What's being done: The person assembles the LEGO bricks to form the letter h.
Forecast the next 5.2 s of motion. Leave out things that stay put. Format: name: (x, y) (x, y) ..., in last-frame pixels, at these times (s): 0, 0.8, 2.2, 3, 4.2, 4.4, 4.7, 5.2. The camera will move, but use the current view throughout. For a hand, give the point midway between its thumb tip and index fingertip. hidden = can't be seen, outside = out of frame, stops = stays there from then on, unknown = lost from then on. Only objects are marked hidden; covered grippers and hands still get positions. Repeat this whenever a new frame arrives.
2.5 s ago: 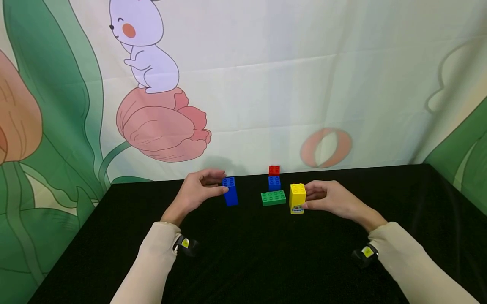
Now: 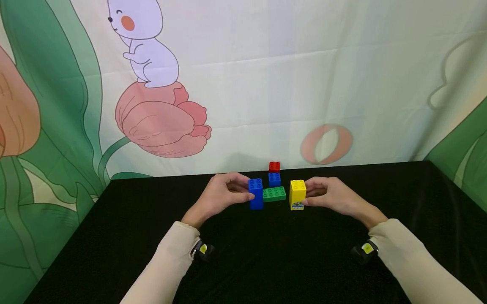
tall blue brick: (256, 193) (267, 195) (282, 196) stops
left hand: (252, 187) (262, 188) (274, 188) (275, 188) (264, 181) (263, 182) (262, 185) (263, 188)

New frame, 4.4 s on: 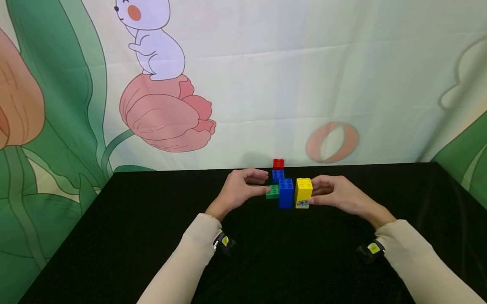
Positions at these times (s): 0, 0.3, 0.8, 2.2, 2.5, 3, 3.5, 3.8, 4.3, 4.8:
flat green brick: (273, 192) (273, 192) (274, 191) (275, 181) (278, 175) (281, 170) (288, 173) (291, 175) (294, 176) (294, 177)
left hand: (266, 180) (266, 182) (266, 186) (266, 180) (266, 174) (268, 169) (274, 171) (277, 173) (279, 175) (280, 176)

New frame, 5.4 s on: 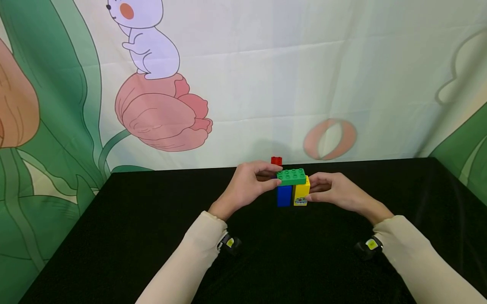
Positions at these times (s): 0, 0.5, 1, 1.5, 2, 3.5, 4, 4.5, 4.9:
right hand: (301, 187) (300, 187) (301, 187) (302, 188) (303, 188) (299, 173) stops

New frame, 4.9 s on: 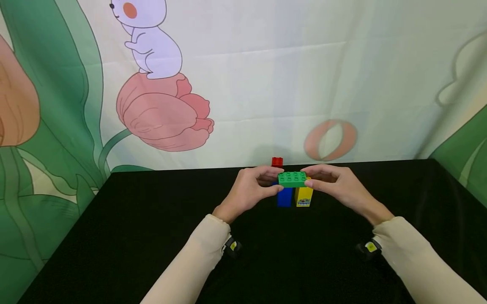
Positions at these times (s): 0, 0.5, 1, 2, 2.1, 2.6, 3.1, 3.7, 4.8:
short blue brick: hidden hidden hidden (276, 176) (276, 176) (276, 176) (276, 177) (277, 177) (275, 166)
left hand: (280, 177) (279, 177) (279, 176) (268, 172) (268, 173) (269, 170) (271, 171) (272, 172) (269, 161)

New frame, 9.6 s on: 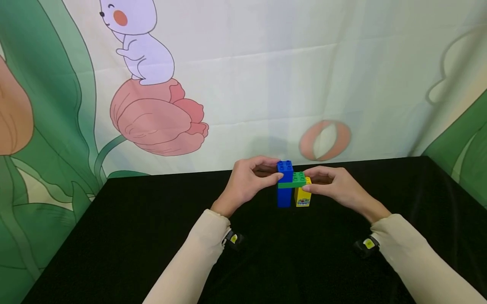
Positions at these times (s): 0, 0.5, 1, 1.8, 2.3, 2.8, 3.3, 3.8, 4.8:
left hand: (278, 168) (279, 168) (278, 167) (267, 156) (264, 155) (264, 157) (266, 161) (268, 163) (266, 165)

